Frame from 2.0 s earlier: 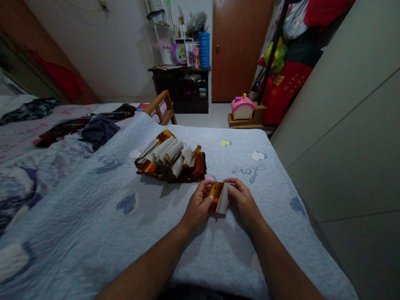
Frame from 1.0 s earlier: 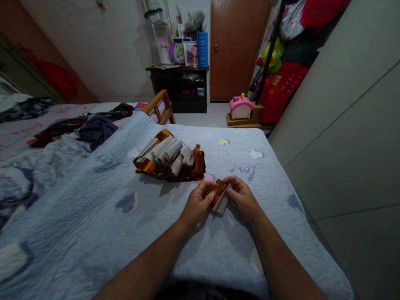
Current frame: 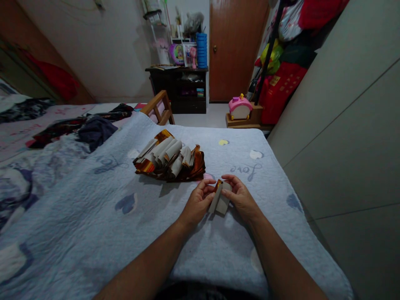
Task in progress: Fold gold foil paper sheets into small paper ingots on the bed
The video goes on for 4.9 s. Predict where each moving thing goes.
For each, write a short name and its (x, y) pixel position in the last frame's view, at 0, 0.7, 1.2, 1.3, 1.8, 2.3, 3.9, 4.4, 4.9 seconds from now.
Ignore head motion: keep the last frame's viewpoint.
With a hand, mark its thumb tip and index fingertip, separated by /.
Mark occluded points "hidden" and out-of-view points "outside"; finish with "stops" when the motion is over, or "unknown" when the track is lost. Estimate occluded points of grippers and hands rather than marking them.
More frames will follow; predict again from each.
gold foil paper sheet with grey backing: (220, 197) (216, 194) (215, 195) (216, 194) (217, 189) (218, 188) (214, 190) stops
left hand: (220, 193)/(216, 183) (218, 195)/(215, 188) (201, 181)/(211, 186) (207, 186)/(213, 185) (216, 192)/(213, 184) (214, 193)/(216, 191) (213, 191)/(213, 188) (213, 191)/(212, 188) (212, 191)/(206, 180)
right hand: (221, 191)/(223, 178) (218, 198)/(217, 189) (218, 196)/(224, 193) (218, 195)/(223, 191) (221, 189)/(218, 181) (222, 187)/(224, 182) (221, 203)/(219, 201) (222, 207)/(213, 198) (231, 188)/(229, 185)

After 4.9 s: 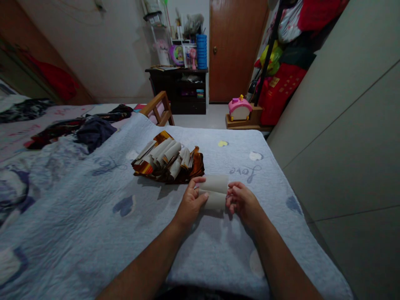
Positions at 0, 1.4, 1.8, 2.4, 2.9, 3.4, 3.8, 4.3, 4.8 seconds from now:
gold foil paper sheet with grey backing: (214, 193) (215, 196) (218, 198) (219, 201) (212, 197) (213, 194) (214, 197) (215, 191) (215, 191)
left hand: (211, 194)/(205, 182) (216, 201)/(215, 196) (216, 201)/(212, 193) (214, 197)/(216, 194) (210, 194)/(210, 191) (212, 195)/(213, 192) (214, 198)/(213, 191) (213, 197)/(214, 194) (216, 198)/(213, 192)
right hand: (230, 190)/(228, 187) (229, 191)/(232, 178) (226, 192)/(228, 194) (228, 188)/(231, 184) (220, 204)/(216, 196) (220, 200)/(219, 199) (220, 206)/(218, 200) (221, 197)/(220, 197) (220, 196)/(227, 186)

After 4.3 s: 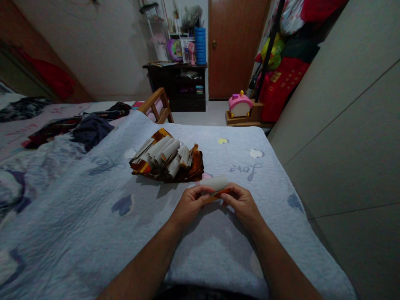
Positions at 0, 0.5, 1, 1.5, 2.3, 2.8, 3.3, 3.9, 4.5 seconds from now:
gold foil paper sheet with grey backing: (215, 189) (215, 190) (215, 191) (215, 191) (214, 191) (214, 192) (215, 195) (215, 200) (216, 202)
left hand: (213, 196)/(214, 193) (216, 197)/(213, 191) (211, 195)/(211, 190) (211, 197)/(208, 184) (210, 199)/(211, 185) (211, 200)/(212, 187) (210, 202)/(214, 185) (211, 203)/(217, 190) (213, 205)/(220, 200)
right hand: (221, 195)/(221, 196) (220, 194)/(228, 184) (220, 196)/(225, 184) (222, 195)/(226, 181) (223, 196)/(225, 182) (224, 195)/(221, 192) (222, 198)/(221, 183) (221, 199)/(219, 196) (220, 197)/(219, 194)

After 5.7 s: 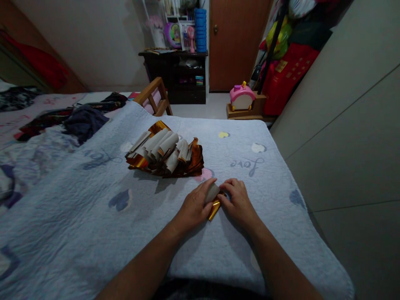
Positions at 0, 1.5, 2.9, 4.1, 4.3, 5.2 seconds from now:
gold foil paper sheet with grey backing: (214, 200) (215, 191) (214, 187) (216, 185) (215, 185) (214, 189)
left hand: (210, 202)/(216, 179) (215, 194)/(213, 186) (213, 189)/(213, 182) (212, 191)/(210, 187) (209, 187)/(208, 187) (205, 191)/(207, 182)
right hand: (219, 194)/(217, 191) (219, 195)/(217, 190) (222, 192)/(215, 192) (223, 186)/(218, 187) (223, 187)/(218, 187) (225, 189)/(225, 192)

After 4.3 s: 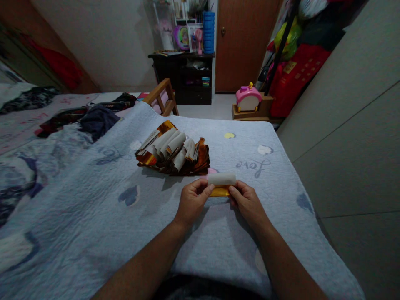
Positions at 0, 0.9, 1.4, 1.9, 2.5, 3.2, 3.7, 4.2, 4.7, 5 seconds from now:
left hand: (215, 186)/(214, 187) (210, 191)/(212, 182) (212, 193)/(219, 195) (211, 196)/(215, 192) (209, 198)/(214, 193) (214, 198)/(215, 192) (215, 197)/(214, 192) (212, 198)/(214, 192) (212, 197)/(216, 194) (214, 201)/(217, 194)
right hand: (228, 187)/(223, 187) (230, 190)/(230, 192) (227, 190)/(224, 191) (216, 194)/(224, 191) (225, 194)/(228, 190) (233, 193)/(229, 188) (219, 195)/(222, 192) (231, 194)/(232, 185) (230, 200)/(225, 193) (225, 198)/(222, 195)

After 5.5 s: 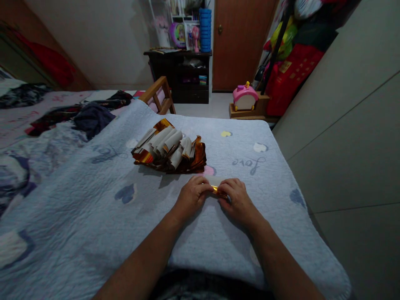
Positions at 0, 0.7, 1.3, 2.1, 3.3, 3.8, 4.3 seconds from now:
left hand: (208, 191)/(215, 191) (202, 190)/(209, 193) (211, 195)/(215, 198) (212, 200)/(212, 202) (210, 198)/(212, 200) (212, 190)/(212, 193) (213, 188)/(210, 190)
right hand: (222, 197)/(217, 194) (215, 204)/(211, 205) (215, 206)/(212, 205) (220, 199)/(221, 203) (226, 201)/(221, 202) (225, 197)/(223, 197) (221, 197)/(222, 196)

